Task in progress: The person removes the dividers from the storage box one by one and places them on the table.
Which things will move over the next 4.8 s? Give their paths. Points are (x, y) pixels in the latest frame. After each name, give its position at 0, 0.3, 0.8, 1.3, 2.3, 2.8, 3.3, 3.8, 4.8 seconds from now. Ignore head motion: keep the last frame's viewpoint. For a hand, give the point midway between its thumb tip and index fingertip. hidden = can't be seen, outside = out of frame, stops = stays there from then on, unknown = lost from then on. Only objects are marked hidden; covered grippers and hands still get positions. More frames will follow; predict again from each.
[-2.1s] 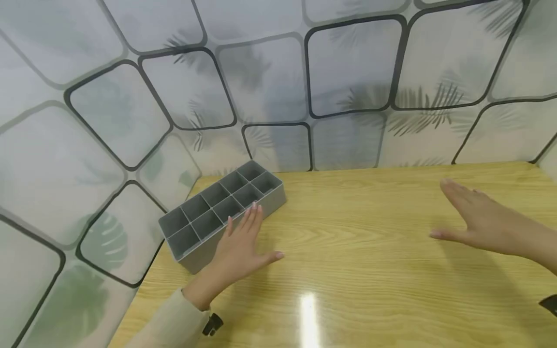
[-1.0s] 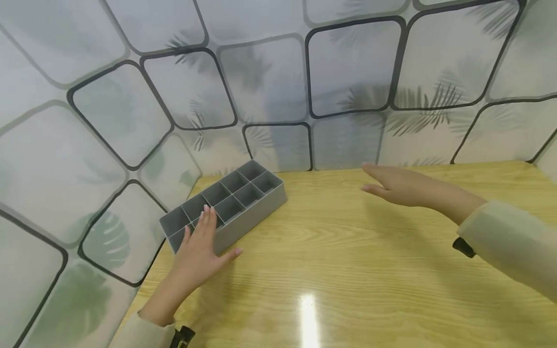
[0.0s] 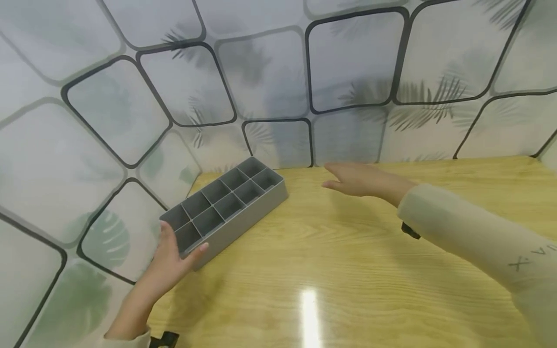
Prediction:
gray compartment storage box: (225, 209) (225, 209) (225, 210) (225, 210) (236, 209) (247, 209) (255, 209) (263, 209) (295, 209)
gray square divider: (244, 172) (244, 172) (244, 172) (244, 172) (257, 172) (268, 174) (276, 174) (287, 176) (321, 180)
gray square divider: (258, 186) (258, 186) (258, 186) (258, 186) (271, 187) (281, 191) (290, 192) (299, 194) (334, 202)
left hand: (184, 233) (171, 238) (183, 243) (184, 252) (196, 248) (202, 249) (205, 252) (212, 251) (236, 246)
right hand: (322, 173) (309, 170) (290, 176) (281, 182) (298, 181) (306, 186) (313, 189) (320, 195) (363, 208)

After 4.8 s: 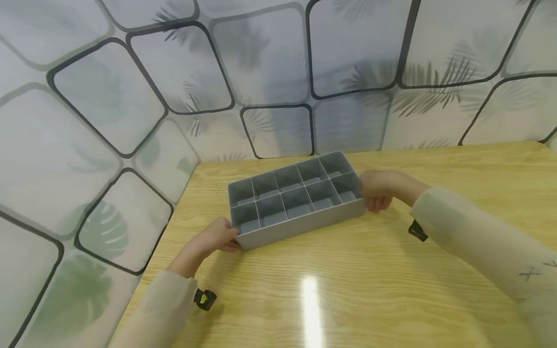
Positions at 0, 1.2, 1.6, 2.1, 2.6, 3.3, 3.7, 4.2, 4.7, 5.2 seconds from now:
gray compartment storage box: (296, 199) (319, 209) (323, 215) (324, 221) stops
gray square divider: (323, 169) (352, 183) (359, 189) (362, 196) (362, 200) (362, 200) (362, 200) (361, 202) stops
gray square divider: (336, 191) (361, 211) (367, 219) (369, 229) stops
left hand: (236, 238) (248, 239) (249, 243) (247, 249) (249, 246) (250, 245) (248, 242) stops
right hand: (366, 198) (396, 227) (404, 238) (405, 249) (403, 251) (406, 235) (393, 204) (367, 201) stops

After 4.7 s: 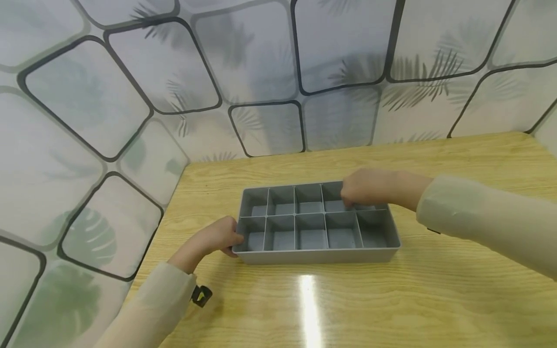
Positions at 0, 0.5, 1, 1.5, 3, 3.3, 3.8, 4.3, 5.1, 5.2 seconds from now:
gray square divider: (352, 203) (352, 203) (351, 200) (353, 194) (401, 157) (402, 160) (402, 162) (399, 166) stops
right hand: (357, 201) (358, 200) (360, 198) (361, 190) (405, 145) (409, 149) (409, 153) (409, 165) (403, 161) (402, 162)

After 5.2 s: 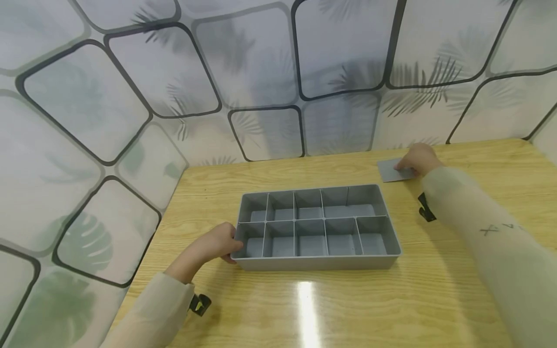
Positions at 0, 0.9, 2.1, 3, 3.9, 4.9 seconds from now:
gray square divider: (359, 236) (359, 236) (359, 236) (359, 236) (360, 249) (360, 248)
right hand: (401, 167) (404, 167) (396, 189) (367, 225) (368, 240) (367, 239)

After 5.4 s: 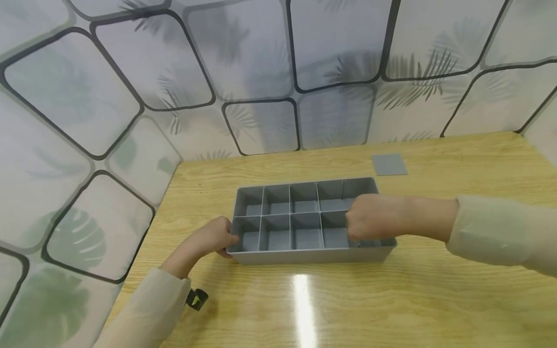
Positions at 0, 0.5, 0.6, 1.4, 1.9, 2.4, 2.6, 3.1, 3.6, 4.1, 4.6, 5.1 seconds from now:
left hand: (235, 242) (234, 242) (233, 241) (234, 241) (234, 242) (234, 241) (234, 239) (233, 231) (270, 212) (309, 211) (313, 213) (313, 213)
right hand: (365, 225) (368, 220) (368, 219) (371, 213) stops

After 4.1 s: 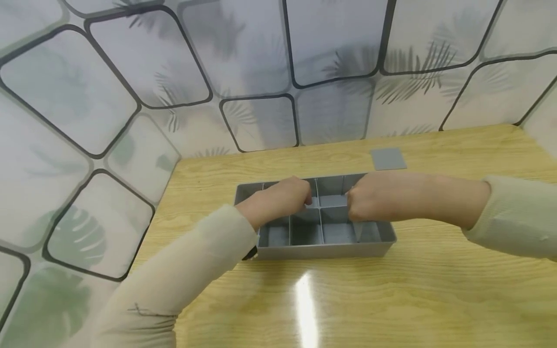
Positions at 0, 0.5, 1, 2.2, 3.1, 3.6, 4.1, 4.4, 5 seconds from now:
gray square divider: (358, 228) (357, 228) (358, 226) (388, 168) (418, 142) (431, 141) (431, 152) stops
left hand: (307, 207) (312, 209) (311, 209) (303, 205) (248, 211) (227, 225) (235, 234) stops
right hand: (370, 207) (369, 207) (368, 207) (402, 165) (419, 134) (436, 131) (439, 143) (439, 145) (440, 152)

